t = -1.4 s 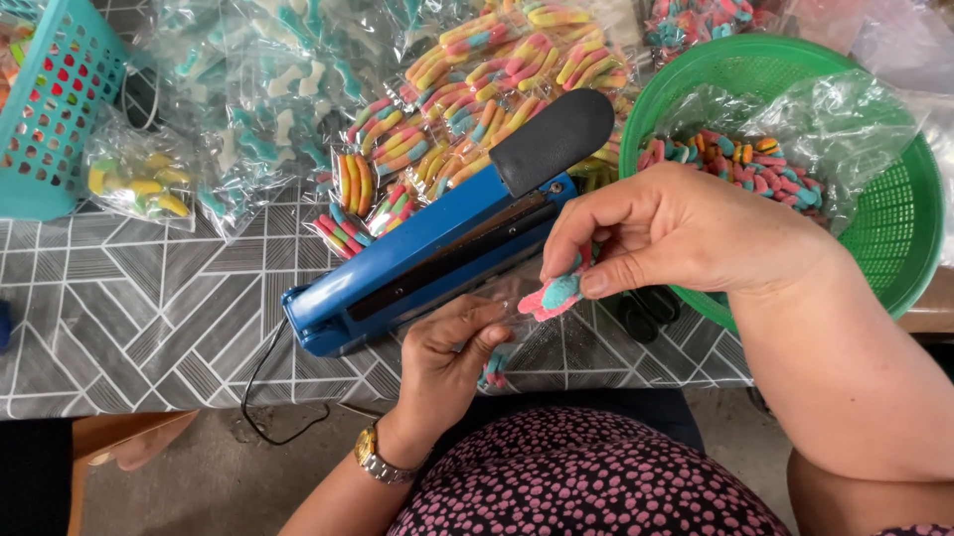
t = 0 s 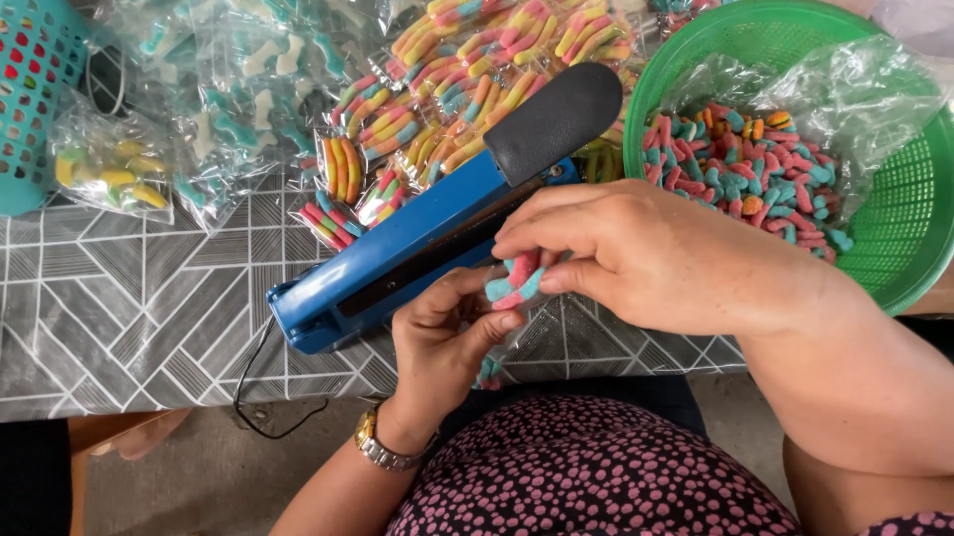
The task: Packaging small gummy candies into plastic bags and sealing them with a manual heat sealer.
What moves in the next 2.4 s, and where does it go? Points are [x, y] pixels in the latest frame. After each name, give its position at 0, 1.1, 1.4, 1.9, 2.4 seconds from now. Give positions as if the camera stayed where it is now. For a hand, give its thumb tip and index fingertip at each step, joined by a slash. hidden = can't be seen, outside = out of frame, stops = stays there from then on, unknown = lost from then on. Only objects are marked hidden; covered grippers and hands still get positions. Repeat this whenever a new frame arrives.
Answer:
bunch of pink and blue gummy worms: [516, 283] [503, 290] [492, 280] [480, 298] [503, 304]
left hand: [517, 323]/[503, 275] [519, 316]/[504, 272] [501, 298]/[499, 270] [514, 319]/[491, 244] [525, 335]/[517, 299]
right hand: [539, 280]/[504, 268] [514, 268]/[482, 273] [501, 266]/[480, 258] [496, 292]/[486, 287] [518, 281]/[504, 282]

